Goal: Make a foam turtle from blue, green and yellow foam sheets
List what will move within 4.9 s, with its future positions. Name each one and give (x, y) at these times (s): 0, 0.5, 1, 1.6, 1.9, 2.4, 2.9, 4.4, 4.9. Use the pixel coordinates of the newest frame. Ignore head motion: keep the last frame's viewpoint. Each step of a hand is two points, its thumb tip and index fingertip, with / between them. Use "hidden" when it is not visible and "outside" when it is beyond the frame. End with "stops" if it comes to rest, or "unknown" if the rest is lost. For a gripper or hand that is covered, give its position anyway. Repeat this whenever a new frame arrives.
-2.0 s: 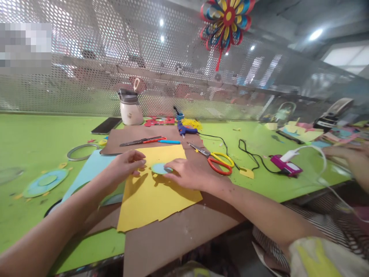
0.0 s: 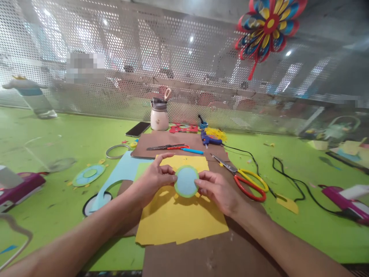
blue and green foam turtle body: (187, 182) (187, 185) (188, 183) (186, 185) (185, 186) (184, 185) (189, 184) (210, 158) (197, 176)
left hand: (180, 178)/(175, 156) (180, 180)/(175, 155) (181, 179)/(177, 154) (180, 182)/(176, 159) (178, 183)/(175, 160) (179, 182)/(175, 159) (181, 181)/(179, 156) (161, 150)/(156, 152) (154, 151)/(150, 149)
right hand: (195, 181)/(194, 181) (194, 183)/(194, 186) (197, 183)/(198, 173) (208, 176)/(208, 162) (204, 185)/(203, 172) (205, 176)/(204, 170) (202, 184)/(202, 166) (218, 165)/(221, 152) (206, 176)/(206, 162)

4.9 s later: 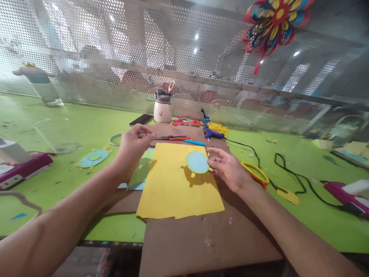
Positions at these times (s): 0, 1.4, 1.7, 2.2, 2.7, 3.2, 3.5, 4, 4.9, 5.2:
blue and green foam turtle body: (198, 162) (191, 163) (189, 165) stops
left hand: (156, 135)/(153, 134) (181, 176)/(186, 174) (181, 177)/(182, 177) (181, 177)/(180, 178) (177, 161)/(174, 163) (167, 140)/(162, 148) (177, 142)/(185, 152) (192, 158)/(181, 170) (171, 147)/(171, 152) (176, 158)/(187, 151)
right hand: (207, 162)/(207, 150) (207, 167)/(201, 161) (213, 170)/(206, 166) (218, 182)/(212, 177) (221, 164)/(218, 167) (195, 152)/(192, 153) (180, 129)/(174, 133) (176, 128)/(175, 130) (187, 139)/(183, 143) (174, 156)/(172, 144)

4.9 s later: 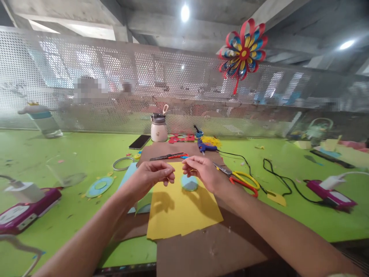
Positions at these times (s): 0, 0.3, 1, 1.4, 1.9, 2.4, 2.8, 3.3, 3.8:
yellow foam sheet: (182, 202) (182, 202) (182, 202) (182, 202) (183, 196) (186, 177) (184, 176) (185, 184) (185, 200)
green foam sheet: (145, 202) (145, 202) (145, 202) (145, 202) (145, 202) (171, 188) (173, 188) (167, 192) (146, 191)
left hand: (174, 172)/(174, 175) (179, 181)/(187, 173) (149, 152)/(145, 143) (150, 162)/(153, 144) (154, 155)/(154, 150) (144, 188)/(144, 186) (146, 212)/(147, 208) (138, 199)/(140, 197) (109, 141)/(110, 148)
right hand: (186, 162)/(183, 164) (178, 179)/(174, 168) (218, 172)/(215, 174) (201, 207)/(196, 199) (203, 222)/(200, 226) (209, 196)/(211, 203) (210, 196)/(215, 204) (211, 204)/(207, 205) (209, 233)/(196, 227)

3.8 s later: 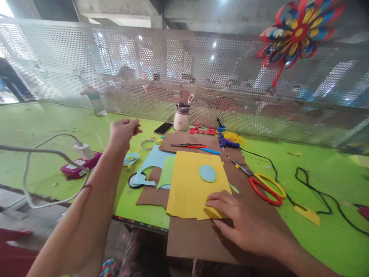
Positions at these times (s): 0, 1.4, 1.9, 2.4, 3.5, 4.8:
yellow foam sheet: (198, 185) (198, 185) (198, 185) (198, 185) (219, 194) (206, 186)
green foam sheet: (167, 172) (167, 172) (167, 172) (167, 172) (199, 185) (173, 170)
light blue foam sheet with cutouts: (153, 162) (153, 162) (153, 162) (153, 162) (178, 154) (161, 163)
left hand: (140, 120)/(140, 126) (161, 124)/(159, 122) (152, 119)/(149, 118) unknown
right hand: (218, 219)/(206, 210) (216, 197)/(211, 194) (183, 177)/(179, 180) (144, 182)/(146, 186) (174, 151)/(179, 155) (194, 162)/(189, 160)

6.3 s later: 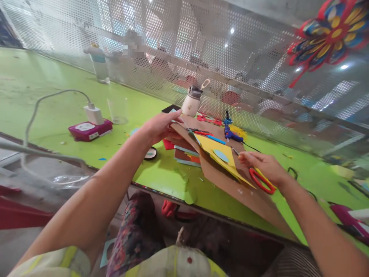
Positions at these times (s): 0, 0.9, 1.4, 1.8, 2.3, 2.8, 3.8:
yellow foam sheet: (220, 158) (218, 162) (213, 164) stops
green foam sheet: hidden (190, 139) (186, 146) stops
light blue foam sheet with cutouts: (186, 129) (181, 133) (167, 141) stops
brown foam sheet with cut edge: (189, 134) (182, 139) (186, 130) stops
large brown foam sheet: (239, 189) (236, 196) (224, 199) stops
small green foam piece: (190, 197) (189, 199) (233, 196) (225, 173) (215, 163) (218, 161) (211, 171)
left hand: (184, 113)/(184, 122) (178, 121)/(181, 130) (159, 142)/(152, 144) (214, 154)/(209, 170) (215, 159)/(212, 165) (217, 158)/(214, 165) (143, 149)/(141, 140)
right hand: (247, 156)/(240, 158) (196, 213)/(187, 199) (239, 208)/(232, 202) (231, 181)/(227, 174) (226, 169)/(220, 162) (220, 166)/(221, 172) (213, 173)/(213, 179)

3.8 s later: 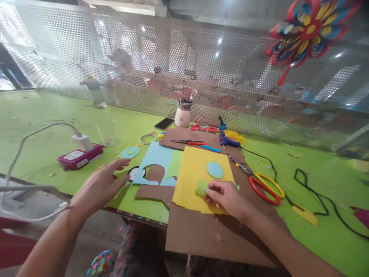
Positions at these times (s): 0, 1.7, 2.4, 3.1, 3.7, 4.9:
small yellowish ring: hidden hidden (198, 177) (208, 185) stops
left hand: (130, 173)/(129, 162) (168, 126)/(165, 120) (197, 179)/(206, 171) (208, 189)/(217, 176) (206, 188)/(213, 177) (206, 188)/(211, 180)
right hand: (204, 190)/(206, 196) (204, 187)/(208, 194) (223, 190)/(221, 197) (226, 196)/(221, 199) (227, 196)/(221, 199) (222, 186)/(215, 187)

